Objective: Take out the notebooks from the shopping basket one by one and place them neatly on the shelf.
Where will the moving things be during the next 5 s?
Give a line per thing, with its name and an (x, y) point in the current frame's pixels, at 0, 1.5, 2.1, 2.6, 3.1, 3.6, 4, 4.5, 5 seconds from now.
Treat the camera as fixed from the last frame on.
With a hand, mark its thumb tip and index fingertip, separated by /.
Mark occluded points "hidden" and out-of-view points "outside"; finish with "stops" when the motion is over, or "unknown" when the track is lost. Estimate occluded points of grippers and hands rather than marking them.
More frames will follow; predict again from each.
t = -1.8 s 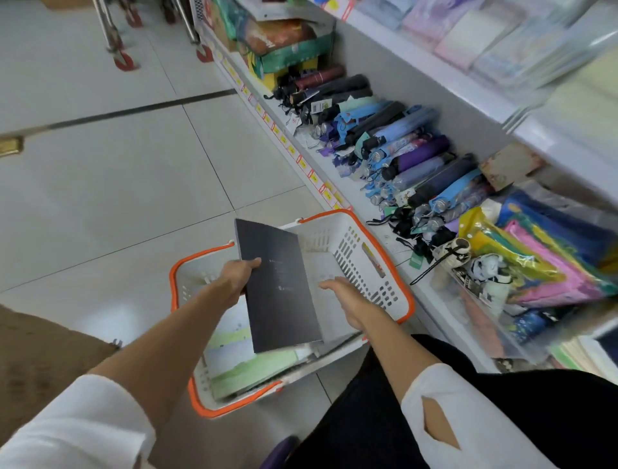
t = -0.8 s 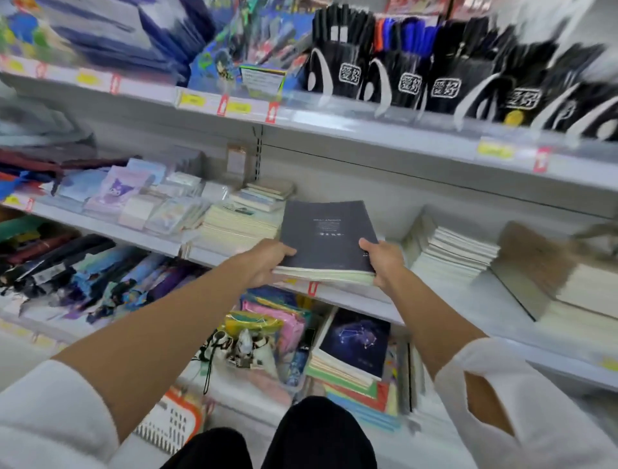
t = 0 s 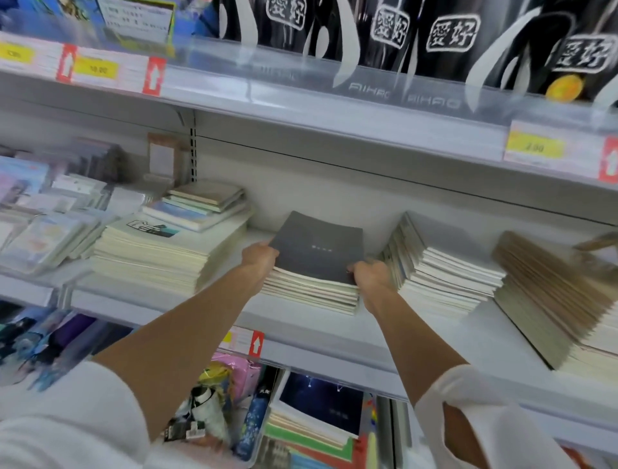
dark gray notebooks: (317, 249) hidden hidden hidden hidden hidden hidden (306, 260) (306, 260)
left hand: (274, 255)/(280, 250) outside outside outside outside outside outside outside outside/(12, 324)
right hand: (353, 269)/(353, 268) outside outside outside outside outside outside outside (174, 341)/(166, 345)

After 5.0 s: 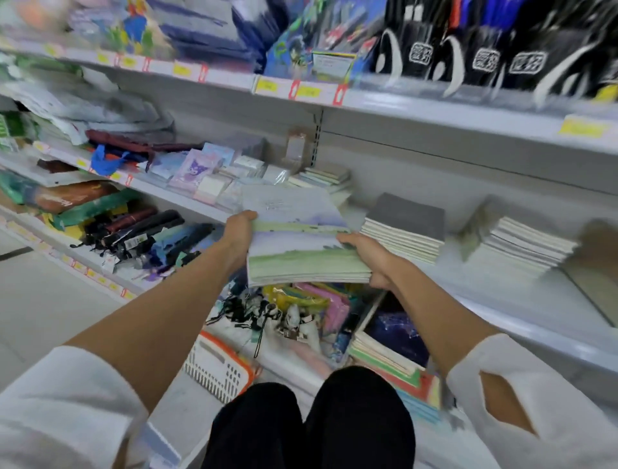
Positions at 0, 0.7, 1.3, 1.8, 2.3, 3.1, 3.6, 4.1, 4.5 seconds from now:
green meadow cover notebooks: (301, 235) (416, 204) (410, 211) (414, 216) stops
white notebooks with purple title: (188, 414) (188, 414) (188, 414) (188, 414) (188, 414) (181, 427) (180, 417) (165, 369) (201, 308)
left hand: (259, 216)/(264, 219) (377, 196)/(383, 190) (371, 207)/(374, 202) (304, 211)/(299, 219) (133, 336)/(133, 349) (157, 410)/(148, 421) (170, 405)/(153, 404) (130, 362)/(143, 360) (164, 300)/(164, 299)
right hand: (336, 238)/(331, 241) (448, 209)/(450, 213) (442, 223)/(448, 227) (349, 216)/(348, 205) (204, 326)/(206, 325) (201, 381)/(199, 374) (210, 371)/(210, 367) (194, 355)/(196, 374) (228, 299)/(226, 293)

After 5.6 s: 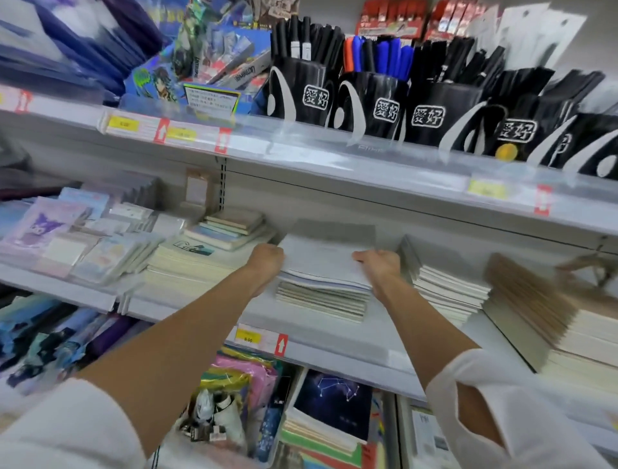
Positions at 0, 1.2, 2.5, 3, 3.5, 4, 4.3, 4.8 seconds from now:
purple cartoon sticker-pattern notebook: hidden hidden outside outside outside outside outside (147, 352)
left hand: (279, 255)/(282, 259) (221, 261)/(216, 275) outside outside outside outside outside (111, 354)/(131, 331)
right hand: (350, 256)/(359, 257) (307, 256)/(305, 258) outside outside outside outside outside (232, 343)/(230, 340)

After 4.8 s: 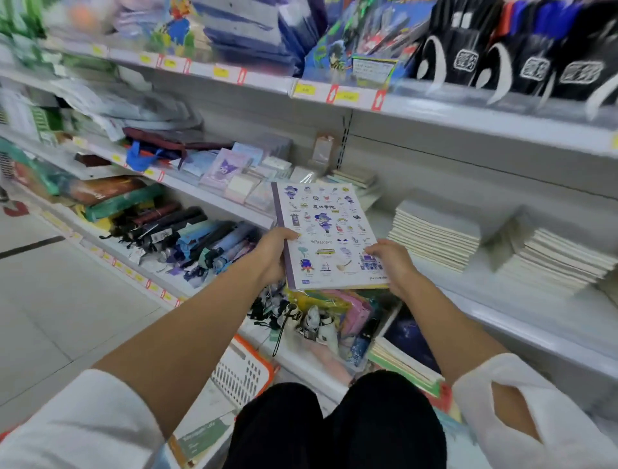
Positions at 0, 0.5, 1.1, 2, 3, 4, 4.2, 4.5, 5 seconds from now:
purple cartoon sticker-pattern notebook: (328, 237) (439, 206) (451, 205) stops
white and green DREAM notebooks: (203, 421) (203, 421) (203, 421) (203, 421) (203, 421) (201, 381) (201, 383) (201, 385) (204, 374)
left hand: (298, 241)/(303, 233) (393, 203)/(404, 200) (416, 197)/(411, 201) (262, 236)/(272, 252) (151, 423)/(157, 421) (186, 408)/(184, 407) (181, 412)/(175, 413) (180, 424)/(179, 419) (193, 396)/(185, 381)
right hand: (367, 255)/(366, 251) (466, 223)/(462, 224) (474, 226)/(491, 218) (338, 248)/(334, 250) (225, 381)/(221, 378) (233, 378)/(227, 376) (233, 378)/(227, 378) (231, 379)/(226, 376) (226, 378)/(222, 379)

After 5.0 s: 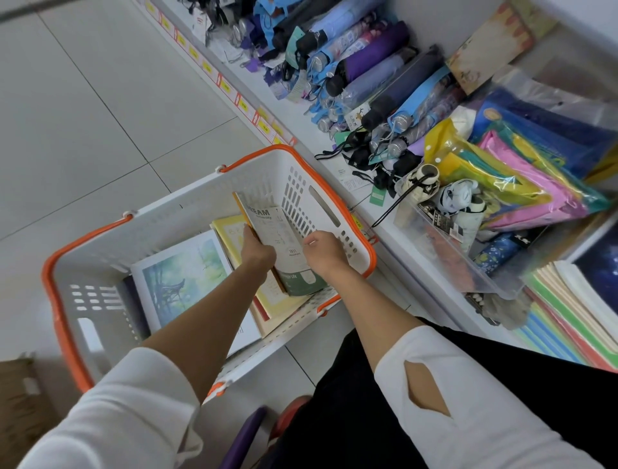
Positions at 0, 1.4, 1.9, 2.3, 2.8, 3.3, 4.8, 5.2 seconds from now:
white and green DREAM notebooks: (282, 247) outside hidden hidden hidden hidden hidden hidden
teal pavilion painting notebooks: (190, 292) hidden hidden hidden hidden hidden (198, 301) (213, 300)
left hand: (267, 251)/(258, 230) outside unknown
right hand: (309, 247)/(303, 244) outside unknown

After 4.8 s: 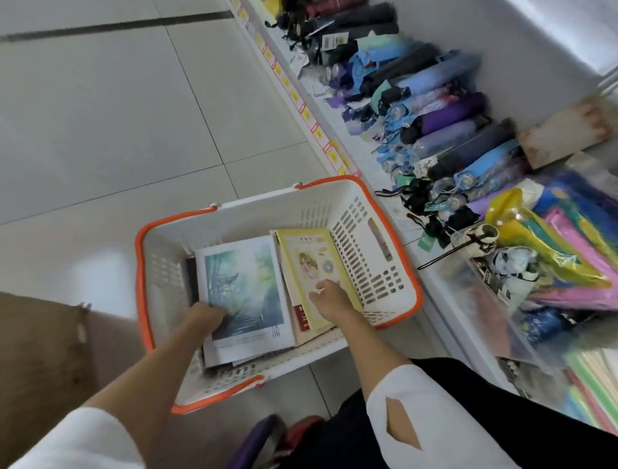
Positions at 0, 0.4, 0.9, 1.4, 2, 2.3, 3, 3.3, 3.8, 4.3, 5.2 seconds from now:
teal pavilion painting notebooks: (244, 298) (258, 300) (271, 296) (274, 279) (352, 212) outside hidden hidden hidden hidden hidden
left hand: (226, 313)/(215, 320) (251, 314)/(231, 321) (254, 302)/(233, 303) (257, 269)/(247, 268) (308, 184)/(296, 175) (476, 153)/(456, 152) unknown
right hand: (311, 292)/(317, 286) (307, 285)/(312, 280) (318, 281)/(318, 277) (332, 271)/(330, 270) (399, 224)/(379, 243) outside unknown

